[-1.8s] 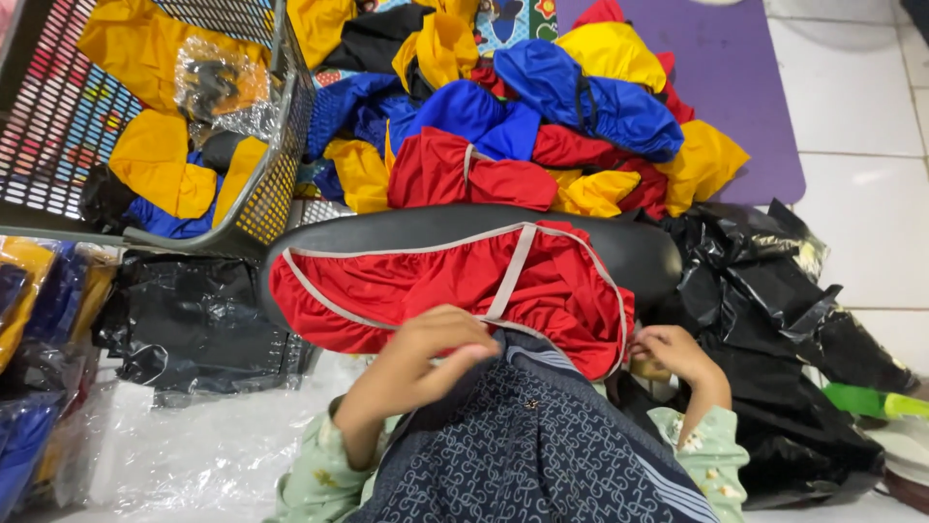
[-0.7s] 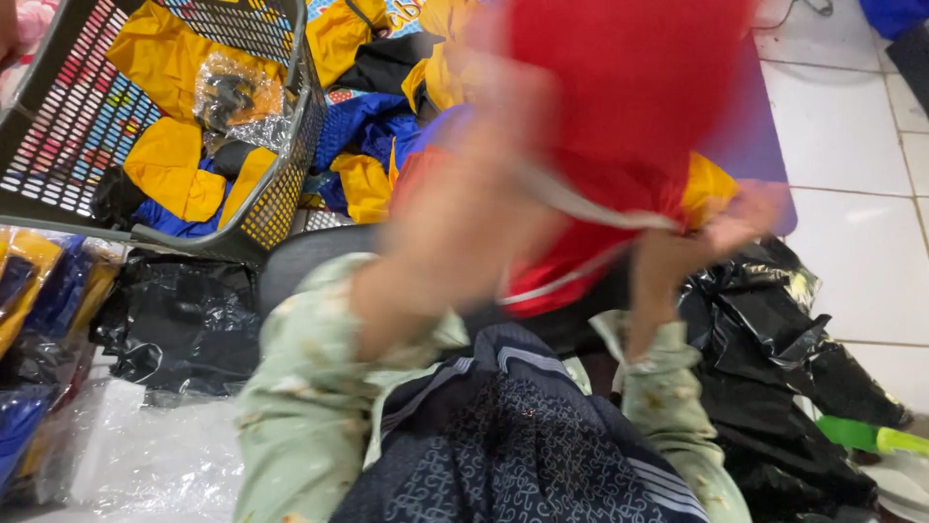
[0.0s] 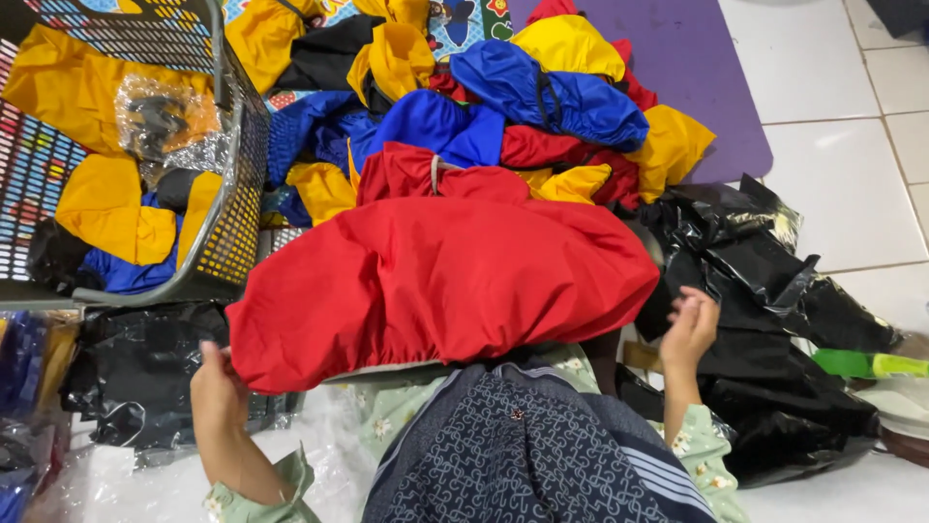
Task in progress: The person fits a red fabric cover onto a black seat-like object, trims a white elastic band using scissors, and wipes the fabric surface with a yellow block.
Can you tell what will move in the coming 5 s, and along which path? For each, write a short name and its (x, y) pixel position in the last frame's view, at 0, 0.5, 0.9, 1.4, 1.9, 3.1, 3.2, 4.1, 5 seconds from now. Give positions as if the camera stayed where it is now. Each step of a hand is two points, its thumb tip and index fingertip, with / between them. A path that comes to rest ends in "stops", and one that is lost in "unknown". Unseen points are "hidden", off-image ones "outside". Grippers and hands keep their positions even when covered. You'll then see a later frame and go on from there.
red fabric seat cover with pale elastic: (443, 288) (441, 291) (451, 291) (451, 285) (452, 248) (507, 289) (486, 289) (611, 284) (569, 258)
black padded seat: (450, 312) (450, 312) (450, 312) (450, 312) (445, 316) (488, 267) stops
left hand: (204, 345)/(239, 346) (241, 326)/(239, 330) (235, 325)/(231, 331) (224, 319)/(220, 313) (234, 308)/(234, 316) unknown
right hand: (695, 300)/(685, 289) (640, 296)/(636, 291) (665, 272)/(645, 266) (662, 255)/(658, 247) (648, 224)/(642, 216) (681, 273)/(663, 271) (684, 269)/(665, 265) (679, 303)/(677, 293) (664, 282)/(664, 279)

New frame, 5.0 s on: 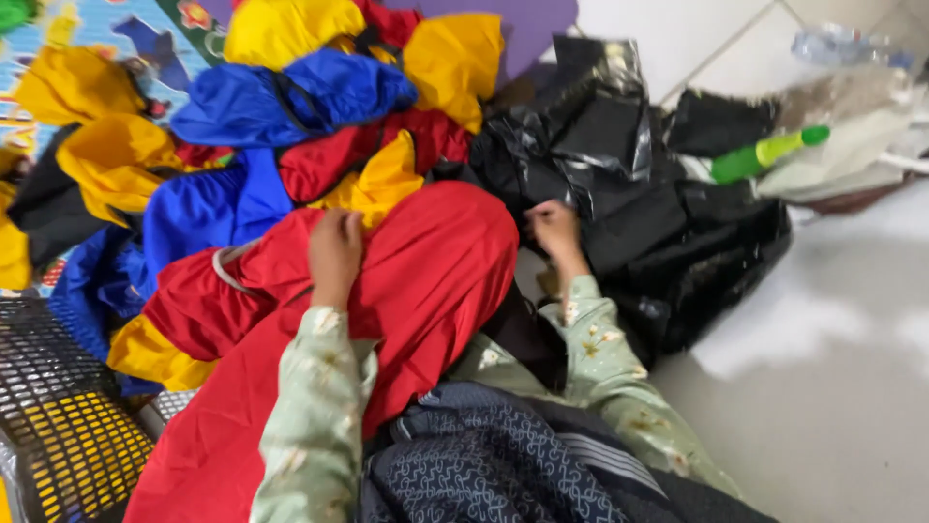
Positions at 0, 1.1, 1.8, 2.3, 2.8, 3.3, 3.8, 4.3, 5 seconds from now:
red fabric seat cover with pale elastic: (380, 323) (350, 332) (349, 350) (351, 350) (366, 343) (368, 326) (358, 353) (365, 329) (357, 322)
small yellow block: (549, 282) (411, 215) (413, 237) (510, 162) (419, 220) (306, 377) (429, 180) (284, 360) (332, 383)
left hand: (358, 215)/(352, 219) (363, 381)/(342, 366) (370, 386)/(341, 357) (300, 378)/(260, 357) (296, 374)/(284, 366) (325, 384)/(320, 403) (335, 381)/(310, 403) (315, 394)/(315, 415) (279, 339)/(270, 363)
right hand: (530, 216)/(529, 213) (402, 232)/(423, 176) (411, 254)/(411, 225) (499, 171)/(523, 125) (421, 227)/(405, 215) (311, 386)/(293, 376) (425, 189)/(431, 155) (288, 363)/(271, 360) (329, 408)/(334, 395)

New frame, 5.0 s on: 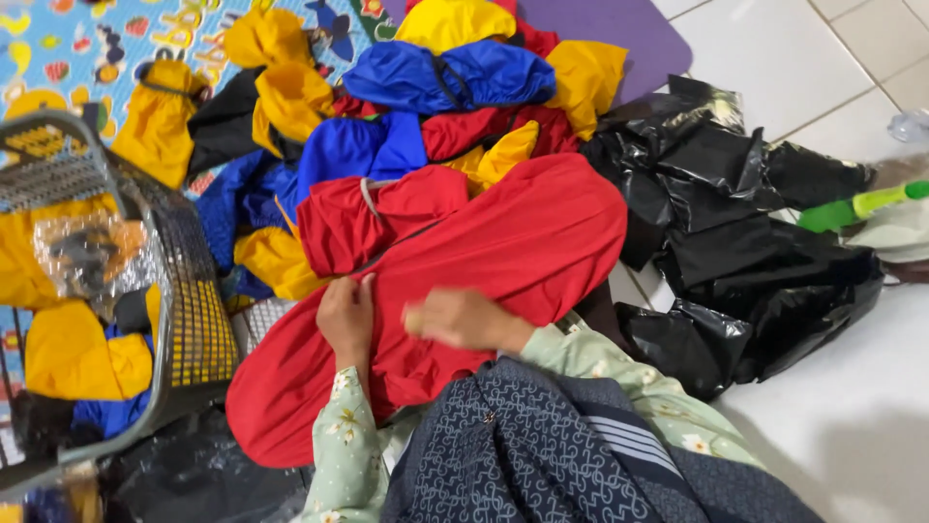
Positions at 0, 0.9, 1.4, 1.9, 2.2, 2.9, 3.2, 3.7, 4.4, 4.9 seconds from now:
red fabric seat cover with pale elastic: (436, 283) (433, 307) (411, 327) stops
small yellow block: (415, 320) (518, 282) (486, 287) (346, 359) (275, 395) (255, 411) (246, 418) hidden hidden hidden
left hand: (368, 277)/(355, 295) (362, 269)/(347, 279) (487, 310)/(477, 273) (459, 330)/(451, 327) (263, 403)/(258, 409) (424, 324)/(414, 309) (227, 410)/(213, 420) (388, 300)/(388, 291) (223, 390)/(214, 394) (366, 320)/(364, 320)
right hand: (412, 337)/(416, 330) (512, 292)/(511, 285) (484, 300)/(477, 297) (487, 277)/(483, 247) (490, 272)/(487, 247) (493, 269)/(490, 245) (491, 269)/(487, 247) (497, 269)/(495, 246) (497, 270)/(502, 262) (502, 259)/(513, 258)

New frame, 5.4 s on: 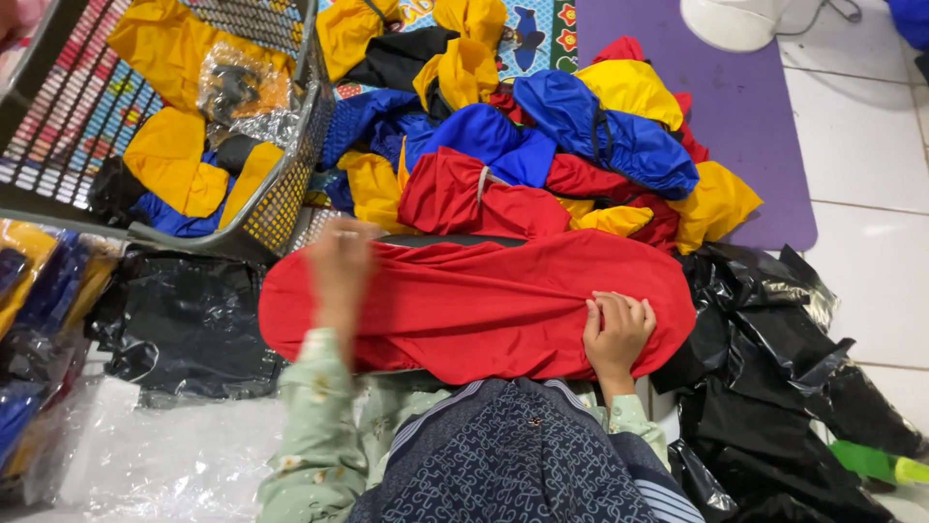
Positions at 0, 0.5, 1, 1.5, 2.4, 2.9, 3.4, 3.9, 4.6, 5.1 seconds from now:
red fabric seat cover with pale elastic: (476, 308) (485, 304) (473, 298) (478, 302) (478, 305) (490, 292) (506, 292) (495, 294) (489, 296) (496, 308)
small yellow block: hidden hidden hidden hidden hidden (488, 311) (474, 333) (554, 307) (669, 270) (547, 288)
left hand: (368, 229)/(368, 232) (256, 230)/(250, 242) (450, 323)/(440, 331) (285, 277)/(279, 296) (349, 279)/(339, 297) (489, 315)/(483, 315) (457, 312)/(454, 284) (457, 310)/(452, 282) (432, 301)/(436, 300) (441, 337)/(443, 336)
right hand: (587, 300)/(596, 306) (587, 297)/(594, 302) (580, 294)/(588, 298) (582, 293)/(589, 299) (582, 298)/(589, 303) (481, 341)/(486, 307) (480, 332)/(474, 307) (693, 294)/(692, 279) (661, 289)/(653, 270) (532, 290)/(527, 286)

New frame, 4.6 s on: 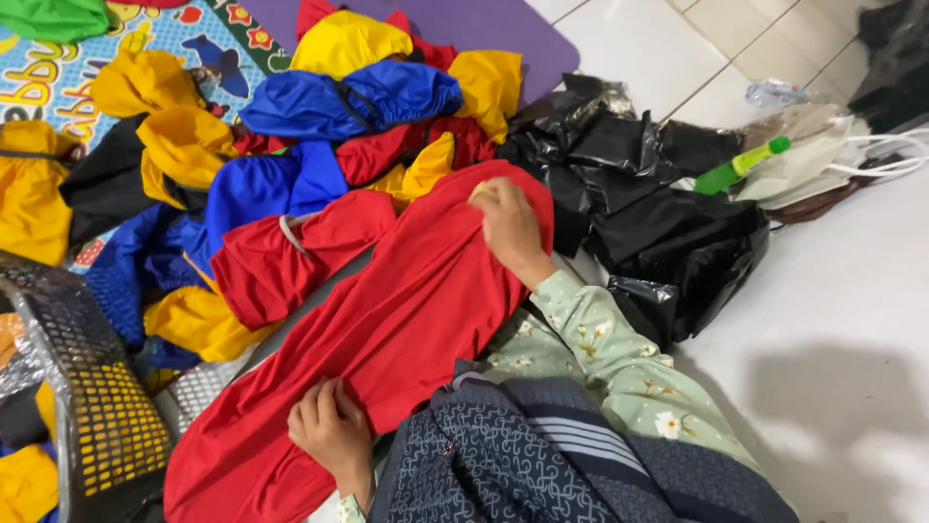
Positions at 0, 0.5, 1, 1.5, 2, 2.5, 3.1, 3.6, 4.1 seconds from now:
red fabric seat cover with pale elastic: (374, 334) (390, 337) (384, 318) (379, 340) (371, 349) (369, 340) (378, 334) (378, 339) (378, 345)
small yellow block: (482, 193) (411, 287) (383, 340) (500, 227) (499, 227) (503, 207) hidden hidden hidden
black padded seat: (363, 327) (363, 327) (363, 327) (381, 338) (373, 344) (377, 332) stops
left hand: (332, 385)/(335, 381) (368, 402)/(368, 401) (366, 402)/(365, 399) (169, 498)/(200, 488) (155, 498)/(202, 466) (166, 483)/(201, 458) (141, 518)/(180, 506) (186, 502)/(208, 484) (165, 483)/(160, 488)
right hand: (490, 211)/(472, 203) (402, 300)/(395, 300) (391, 351)/(367, 355) (506, 220)/(496, 198) (506, 219)/(500, 201) (506, 213)/(502, 193) (403, 337)/(391, 335) (481, 209)/(474, 196) (411, 281)/(405, 278)

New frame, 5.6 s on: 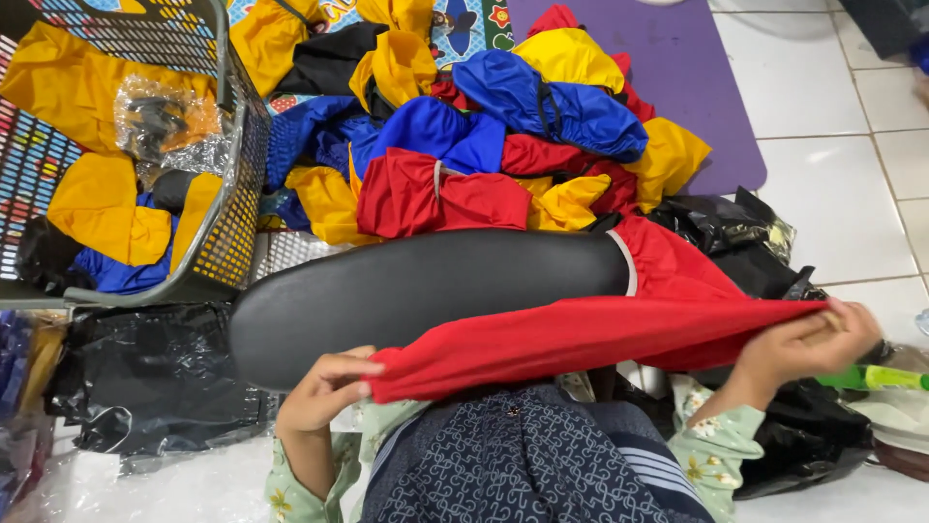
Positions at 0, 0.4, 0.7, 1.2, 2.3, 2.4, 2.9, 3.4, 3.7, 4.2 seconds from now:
red fabric seat cover with pale elastic: (595, 334) (606, 367) (490, 271) (503, 260) (427, 301) (428, 301) (469, 239) (405, 279) (418, 242) (458, 252)
small yellow block: hidden hidden hidden (637, 306) (723, 244) (712, 263) hidden hidden hidden hidden
left hand: (370, 388)/(384, 369) (324, 429)/(329, 385) (282, 324)/(281, 320) (272, 321)/(256, 316) (136, 302)/(140, 309) (139, 285)/(173, 275) (205, 320)/(212, 299) (128, 304)/(124, 286) (166, 280)/(154, 255) (272, 338)/(257, 351)

